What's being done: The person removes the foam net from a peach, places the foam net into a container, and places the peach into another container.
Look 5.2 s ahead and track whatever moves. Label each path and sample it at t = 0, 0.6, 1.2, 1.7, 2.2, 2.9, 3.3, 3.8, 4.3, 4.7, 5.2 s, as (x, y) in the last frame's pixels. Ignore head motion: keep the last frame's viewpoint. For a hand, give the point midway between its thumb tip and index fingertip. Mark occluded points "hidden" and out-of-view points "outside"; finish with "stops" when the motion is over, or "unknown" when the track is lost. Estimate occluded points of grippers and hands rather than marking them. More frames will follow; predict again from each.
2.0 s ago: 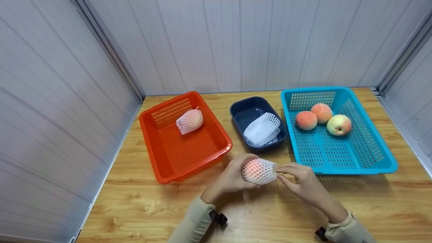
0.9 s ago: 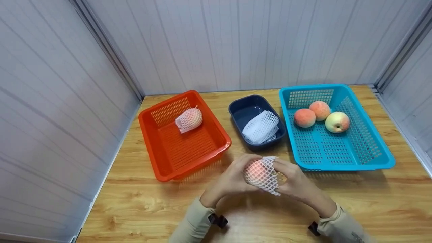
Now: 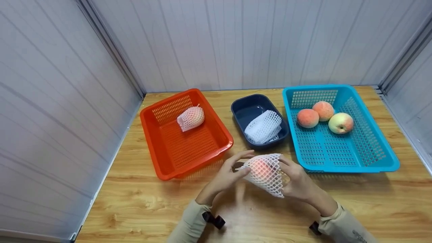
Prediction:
pink-yellow peach: (262, 169) (264, 168) (272, 171) (279, 171) (289, 171) (305, 166) stops
white foam net: (265, 173) (265, 172) (261, 171) (259, 170) (258, 170) (268, 152) (271, 133) (272, 112) (262, 104) (253, 103) (254, 112)
left hand: (251, 160) (247, 162) (245, 161) (243, 161) (242, 161) (249, 148) (252, 132) (252, 112) (243, 101) (236, 102) (243, 108)
right hand: (268, 174) (267, 173) (273, 173) (279, 174) (290, 174) (308, 169) (308, 167) (311, 168) (309, 169) stops

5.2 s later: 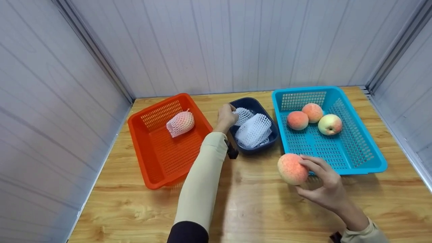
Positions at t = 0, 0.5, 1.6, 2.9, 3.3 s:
pink-yellow peach: (293, 169) (294, 168) (292, 167) (306, 123) (306, 87)
left hand: (233, 112) (235, 119) (237, 124) (237, 154) (236, 154)
right hand: (296, 172) (297, 172) (295, 170) (308, 125) (305, 88)

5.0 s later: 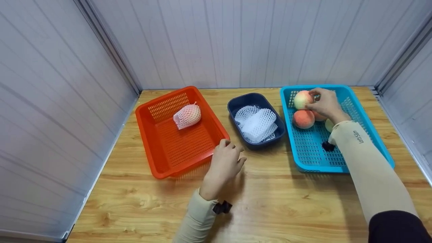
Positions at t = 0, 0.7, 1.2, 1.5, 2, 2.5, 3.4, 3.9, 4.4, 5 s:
pink-yellow peach: (304, 101) (296, 109) stops
left hand: (242, 153) (242, 154) (241, 155) (241, 156) (243, 155) (240, 151) (201, 109) (190, 104) (191, 108) (191, 109)
right hand: (305, 99) (306, 96) (298, 94) (292, 98) (287, 124) (285, 152) (289, 172) (295, 170) (265, 161) (224, 145)

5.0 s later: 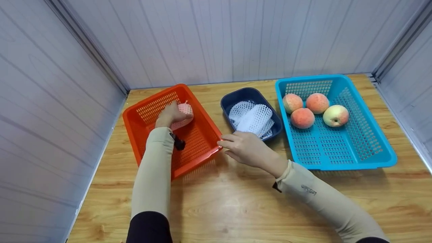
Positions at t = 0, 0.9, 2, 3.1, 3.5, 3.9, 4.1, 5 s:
pink-yellow peach: (184, 113) (183, 115) (195, 125) (244, 172) (249, 171) (253, 169) (254, 169) (260, 163)
white foam net: (182, 116) (182, 118) (195, 126) (247, 174) (252, 173) (256, 171) (257, 171) (259, 165)
left hand: (183, 108) (179, 108) (194, 122) (244, 169) (248, 168) (251, 167) (252, 166) (254, 161)
right hand: (219, 147) (216, 149) (259, 170) (270, 174) (271, 175) stops

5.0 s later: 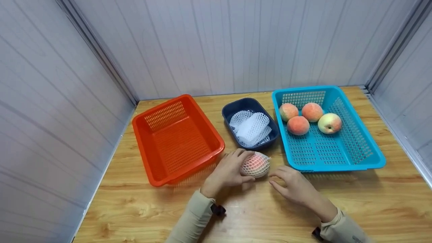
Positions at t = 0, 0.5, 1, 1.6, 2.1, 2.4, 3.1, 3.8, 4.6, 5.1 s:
pink-yellow peach: (257, 165) (256, 165) (256, 165) (257, 166) (254, 166) (253, 172) (253, 176) (260, 176) (271, 177) (280, 179)
white foam net: (255, 165) (252, 164) (252, 165) (258, 166) (256, 166) (256, 173) (256, 177) (258, 177) (262, 177) (257, 176)
left hand: (252, 164) (242, 160) (246, 163) (257, 166) (253, 166) (254, 171) (255, 175) (252, 171) (247, 170) (242, 168)
right hand: (267, 179) (270, 181) (270, 185) (274, 185) (270, 182) (268, 176) (260, 177) (262, 178) (273, 179) (281, 181)

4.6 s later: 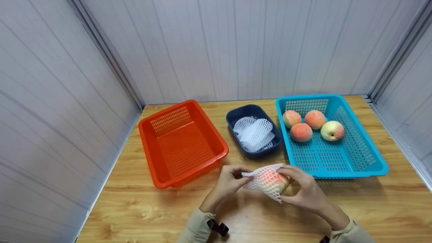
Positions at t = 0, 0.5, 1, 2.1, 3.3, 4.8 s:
pink-yellow peach: (274, 181) (283, 183) (296, 179) (301, 179) stops
white foam net: (265, 181) (260, 180) (259, 179) (258, 125) (251, 113) (249, 122)
left hand: (251, 174) (245, 172) (244, 171) (247, 130) (242, 115) (261, 132)
right hand: (276, 183) (284, 185) (297, 182) (304, 183) stops

